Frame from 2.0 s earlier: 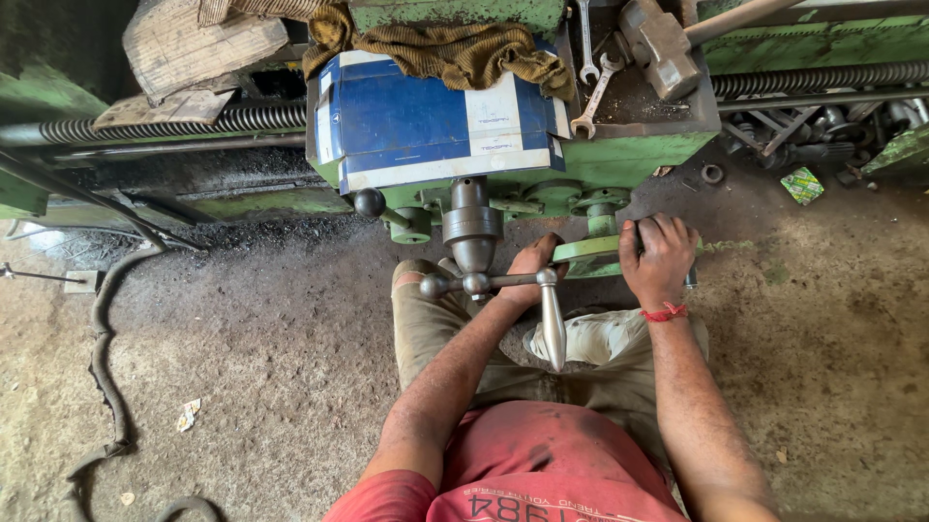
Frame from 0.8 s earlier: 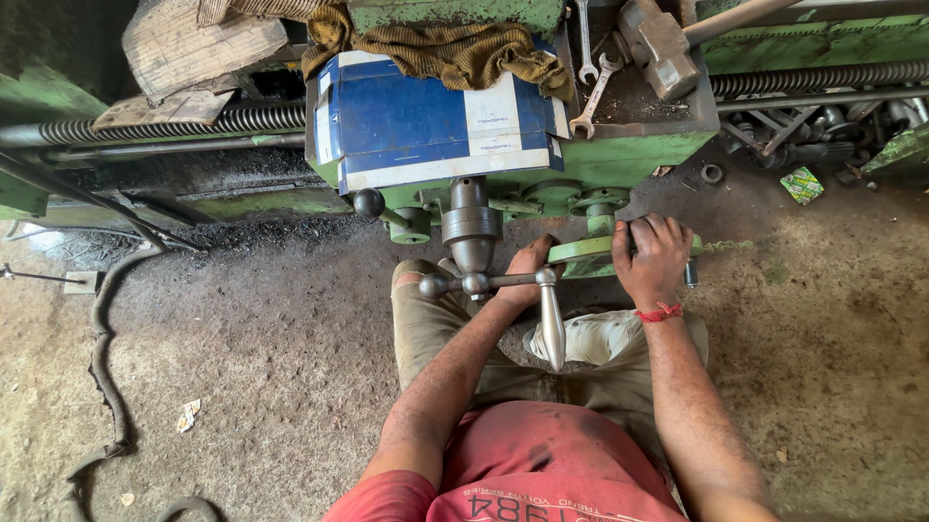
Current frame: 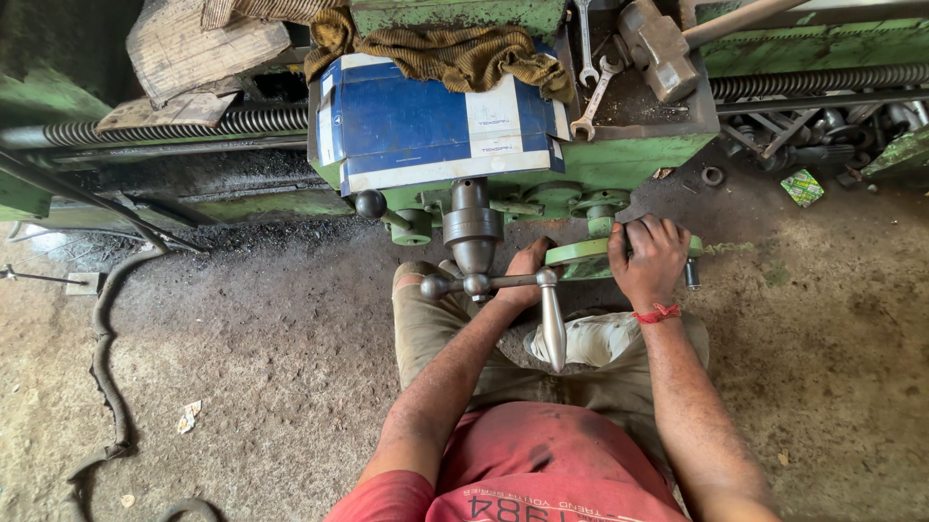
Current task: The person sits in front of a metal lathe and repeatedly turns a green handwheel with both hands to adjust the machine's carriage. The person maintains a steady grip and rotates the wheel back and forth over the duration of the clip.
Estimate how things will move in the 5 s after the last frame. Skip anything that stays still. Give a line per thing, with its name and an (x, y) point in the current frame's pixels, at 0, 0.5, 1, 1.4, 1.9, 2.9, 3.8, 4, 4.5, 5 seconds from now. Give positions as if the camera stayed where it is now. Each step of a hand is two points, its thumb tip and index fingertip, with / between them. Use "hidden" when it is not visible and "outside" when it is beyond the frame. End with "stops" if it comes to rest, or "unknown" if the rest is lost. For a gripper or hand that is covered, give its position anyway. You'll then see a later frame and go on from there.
left hand: (560, 265)/(556, 250) (563, 269)/(560, 247) (588, 271)/(584, 238) (585, 267)/(588, 238) (576, 253)/(581, 231) (571, 253)/(576, 227) (571, 255)/(573, 231) (572, 256)/(573, 233) (570, 261)/(572, 234) (576, 265)/(575, 240)
right hand: (617, 226)/(627, 234) (616, 225)/(625, 231) (608, 228)/(616, 232) (597, 227)/(605, 222) (591, 224)/(600, 225) (585, 226)/(593, 224) (584, 227)/(593, 226) (585, 228)/(594, 227) (583, 232)/(593, 230) (585, 237)/(595, 236)

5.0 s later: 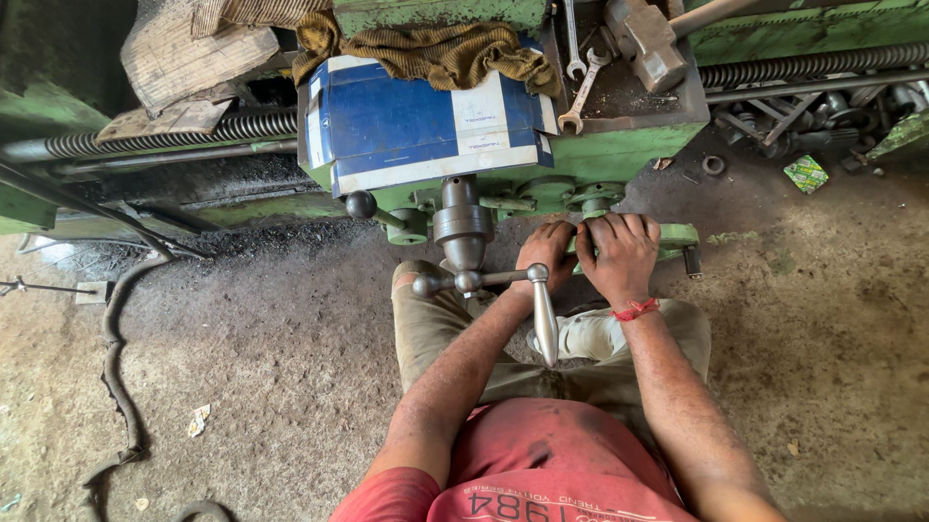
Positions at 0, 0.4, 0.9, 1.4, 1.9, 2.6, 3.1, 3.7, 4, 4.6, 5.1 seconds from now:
green handwheel: (623, 244) (623, 244) (640, 254) (703, 296) (702, 243) (695, 241) (726, 234) (744, 238) (743, 241) stops
left hand: (575, 254)/(572, 229) (571, 256)/(571, 231) (582, 264)/(582, 243) (644, 307)/(643, 281) (633, 260)/(629, 234) (646, 261)/(643, 232) (685, 247)/(677, 225) (698, 251)/(690, 230) (697, 253)/(688, 232) stops
right hand: (581, 225)/(591, 224) (579, 227)/(589, 228) (594, 237)/(604, 237) (660, 283)/(670, 284) (650, 233)/(660, 233) (694, 217)/(709, 226) (726, 206)/(735, 216) (742, 214)/(750, 221) (738, 217)/(748, 226) (735, 215)/(744, 224) (730, 222)/(740, 230)

